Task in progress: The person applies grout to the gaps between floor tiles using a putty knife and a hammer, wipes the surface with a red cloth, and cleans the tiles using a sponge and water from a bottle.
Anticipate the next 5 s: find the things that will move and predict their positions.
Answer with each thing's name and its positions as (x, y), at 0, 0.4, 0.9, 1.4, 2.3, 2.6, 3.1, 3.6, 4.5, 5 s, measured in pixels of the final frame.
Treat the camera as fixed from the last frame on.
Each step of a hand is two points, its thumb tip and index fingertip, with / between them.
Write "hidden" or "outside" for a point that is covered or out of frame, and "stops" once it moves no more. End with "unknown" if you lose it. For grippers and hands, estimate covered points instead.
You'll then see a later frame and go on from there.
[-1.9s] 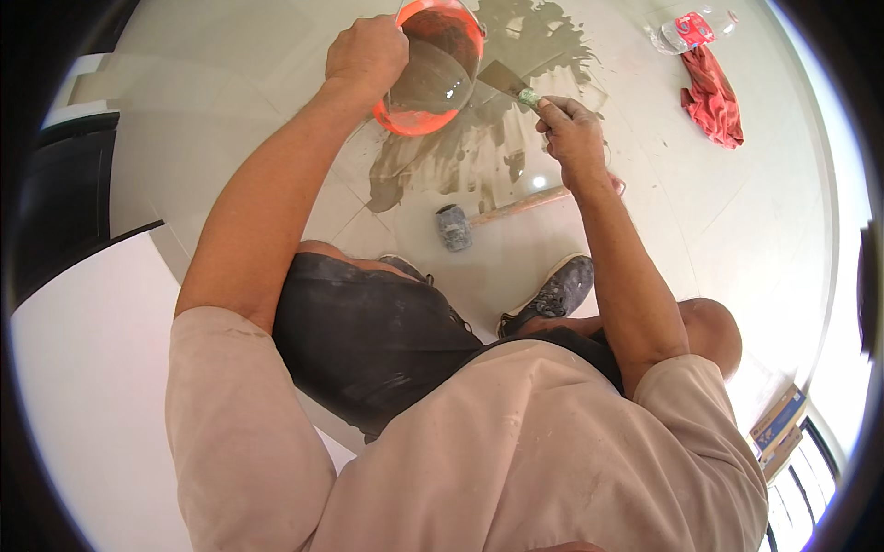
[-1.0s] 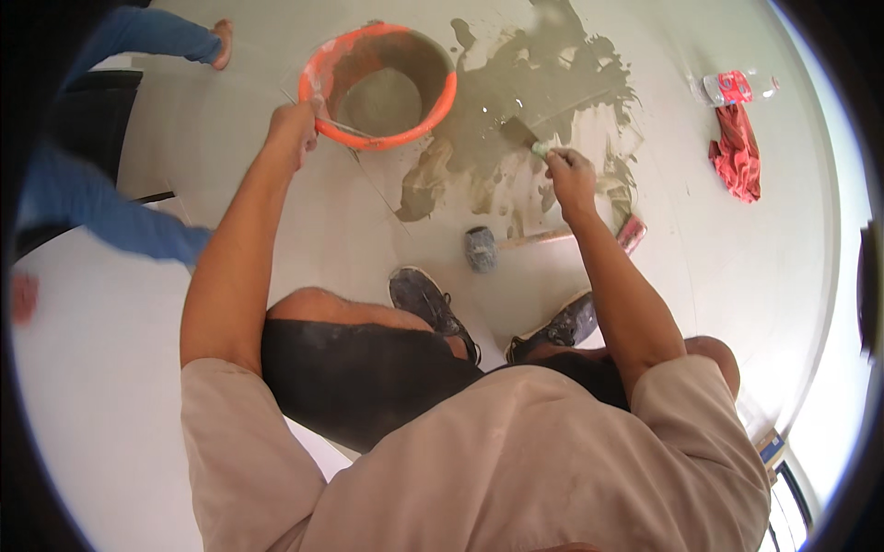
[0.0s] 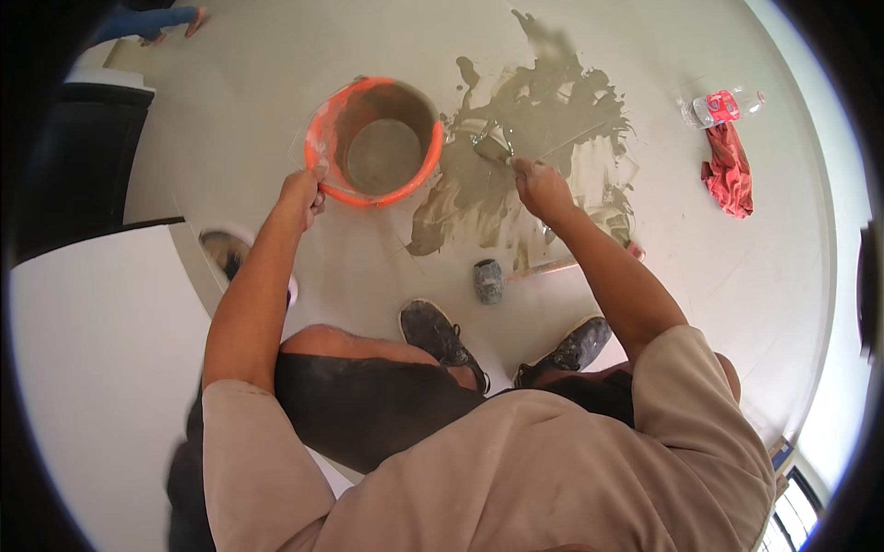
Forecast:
orange plastic bucket: (374, 141) (368, 149) stops
green-handled putty knife: (503, 156) (475, 182) (537, 184) (514, 189) (429, 219) (484, 155) (484, 164) (451, 193) (547, 151) (596, 80)
left hand: (324, 163)/(323, 178) (323, 167)/(324, 183) (320, 176)/(323, 194) (283, 173)/(303, 210) (336, 176)/(319, 204) (321, 193)/(307, 211) (344, 177)/(329, 195) (356, 171)/(340, 187) (372, 171)/(359, 184) (353, 184)/(339, 198)
right hand: (520, 173)/(516, 159) (493, 199)/(487, 184) (558, 209)/(553, 193) (524, 212)/(519, 197) (421, 230)/(422, 230) (473, 159)/(469, 160) (466, 167)/(462, 169) (437, 201)/(437, 206) (539, 157)/(537, 159) (610, 92)/(606, 88)

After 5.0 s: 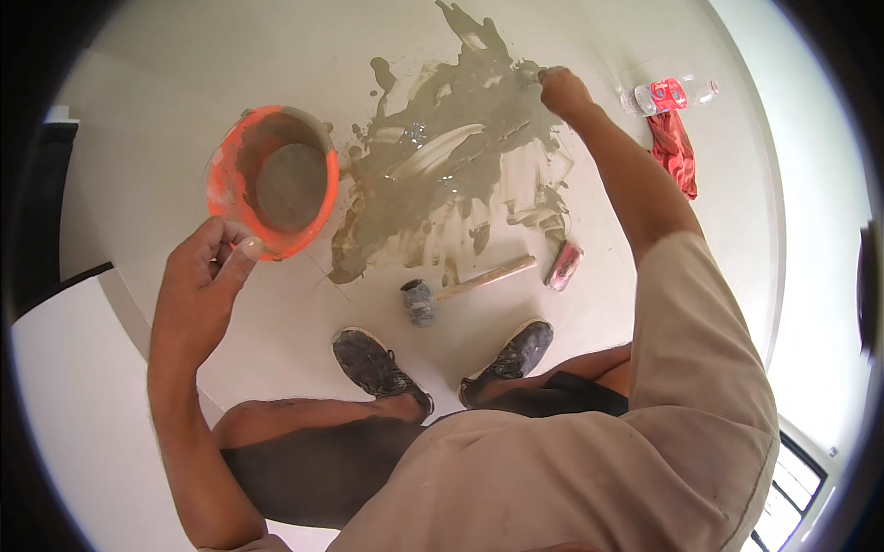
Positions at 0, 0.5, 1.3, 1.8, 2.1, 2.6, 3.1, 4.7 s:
green-handled putty knife: (533, 73) (505, 64) (514, 124) (559, 112) (536, 137) (497, 134) (483, 139) (469, 182)
left hand: (256, 243)/(245, 256) (251, 255)/(241, 266) (243, 254)/(235, 266) (263, 245)/(249, 254) (264, 247)/(249, 259) (263, 252)/(248, 261) (260, 247)/(247, 256) (283, 243)/(265, 249)
right hand: (548, 85)/(543, 81) (522, 72)/(507, 67) (542, 133)/(525, 122) (569, 124)/(560, 111) (548, 149)/(543, 142) (512, 143)/(500, 134) (515, 152)/(492, 142) (489, 175)/(490, 168)

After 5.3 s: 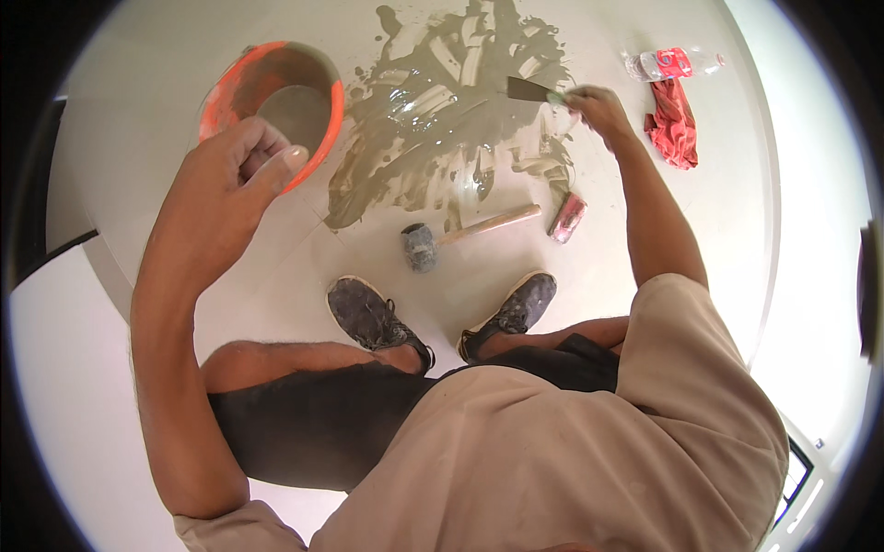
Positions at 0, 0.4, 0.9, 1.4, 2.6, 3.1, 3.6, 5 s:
green-handled putty knife: (544, 95) (557, 119) (401, 121) (343, 100) (318, 123) (322, 129) (328, 140) (498, 192)
rubber mallet with wooden handle: (449, 237) (449, 237) (449, 237) (438, 241) (531, 58) (483, 59) (483, 64) (494, 50)
left hand: (296, 158)/(273, 172) (334, 144)/(309, 157) (433, 134)/(413, 169) (355, 125)/(332, 157) (321, 150)/(292, 184) (321, 160)/(294, 193) (328, 169)/(302, 197) (508, 204)/(510, 215)
right hand: (568, 105)/(564, 106) (576, 136)/(571, 140) (426, 157)/(416, 155) (466, 241)/(467, 228) (538, 87)/(541, 74) (498, 87)/(496, 64) (495, 91)/(497, 75) (504, 84)/(505, 75)

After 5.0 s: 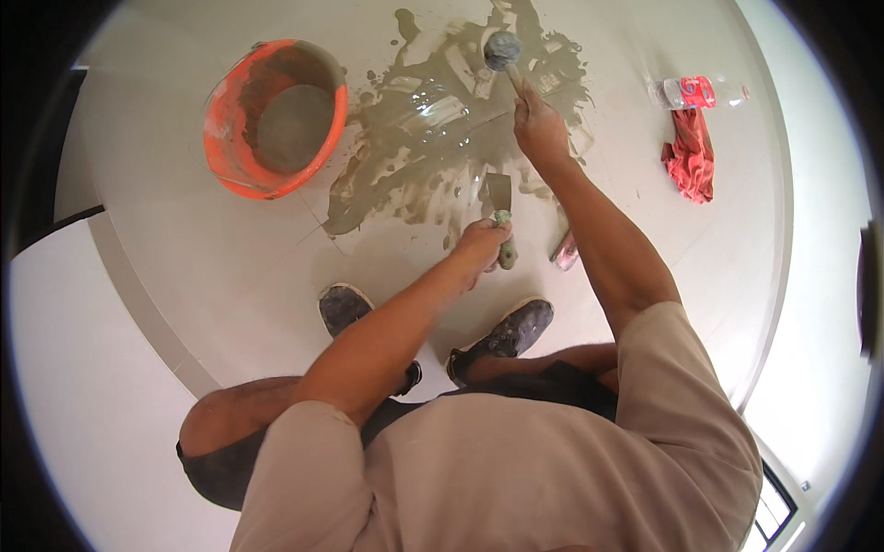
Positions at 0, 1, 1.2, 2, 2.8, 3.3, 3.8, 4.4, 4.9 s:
green-handled putty knife: (501, 213) (509, 177) (516, 166) (536, 192) (479, 194) (468, 199) (455, 199) (455, 192) (457, 190)
rubber mallet with wooden handle: (510, 65) (511, 72) (513, 71) (509, 72) (502, 72) (500, 77) (455, 103) stops
left hand: (510, 226)/(511, 237) (522, 186)/(524, 199) (527, 182)/(529, 194) (544, 197)/(546, 210) (494, 204)/(499, 213) (481, 207)/(488, 219) (468, 204)/(474, 216) (468, 197)/(475, 209) (470, 199)/(476, 209)
right hand: (518, 101)/(520, 91) (525, 107)/(528, 91) (525, 106)/(528, 92) (524, 103)/(526, 88) (516, 104)/(520, 90) (511, 111)/(514, 92) (481, 138)/(478, 112) stops

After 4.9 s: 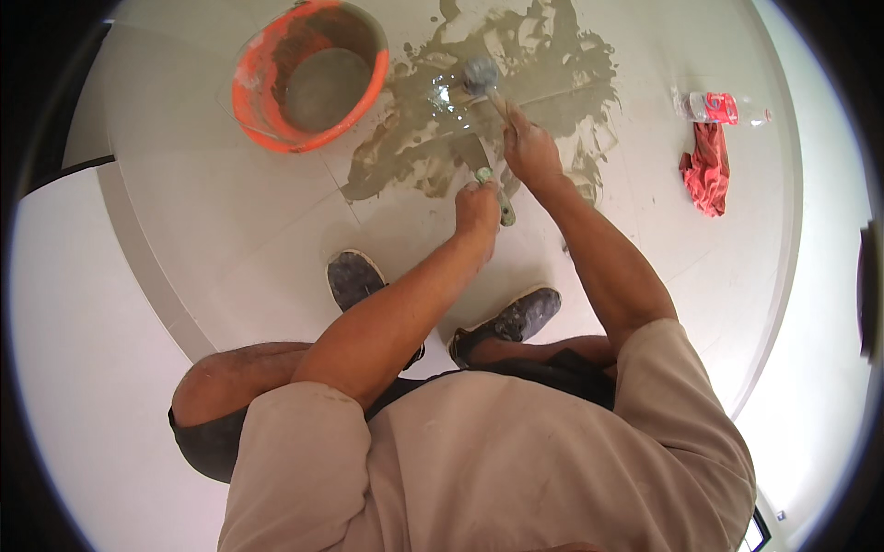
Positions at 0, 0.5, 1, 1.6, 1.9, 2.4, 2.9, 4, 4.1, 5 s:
green-handled putty knife: (481, 168) (474, 168) (473, 169) (467, 168) (460, 163) (444, 98) (446, 83) (382, 50) (375, 53) (363, 59)
left hand: (493, 178)/(497, 189) (485, 181)/(491, 190) (484, 186)/(492, 197) (479, 181)/(487, 189) (466, 176)/(472, 181) (428, 116)/(427, 131) (413, 106)/(411, 126) (360, 85)/(343, 103) (348, 77)/(332, 109) (336, 89)/(330, 112)
right hand: (507, 122)/(508, 99) (505, 119)/(507, 95) (506, 123)/(509, 102) (500, 121)/(503, 101) (502, 127)/(504, 107) (490, 132)/(496, 110) stops

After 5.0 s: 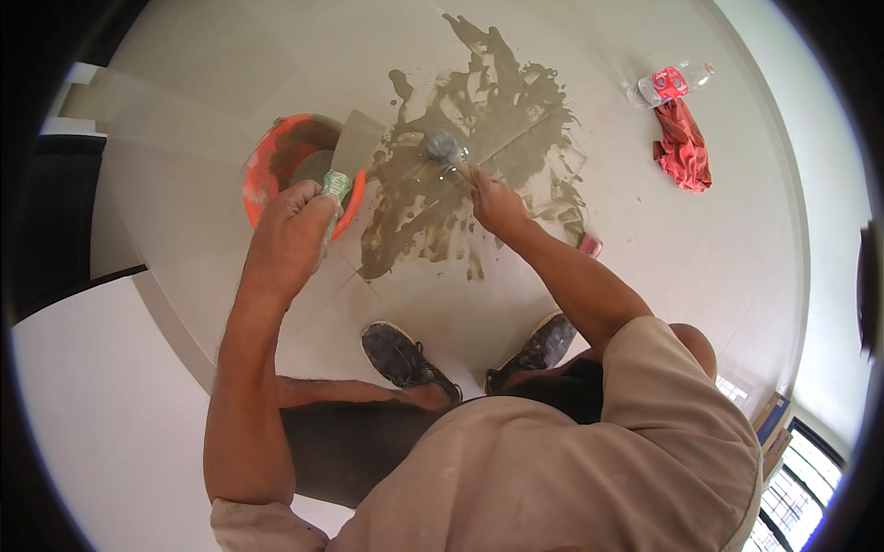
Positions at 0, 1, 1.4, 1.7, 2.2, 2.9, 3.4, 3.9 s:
rubber mallet with wooden handle: (452, 157) (482, 87) (551, 89) (533, 94) (478, 103) (445, 169) (429, 162) (430, 159)
left hand: (328, 202)/(329, 218) (329, 209)/(324, 228) (327, 211)/(323, 233) (324, 209)/(315, 229) (324, 213)/(317, 235) (322, 199)/(317, 225) stops
right hand: (473, 185)/(474, 165) (500, 113)/(501, 99) (551, 115)/(560, 99) (544, 119)/(550, 105) (490, 132)/(490, 113) (466, 193)/(462, 167) stops

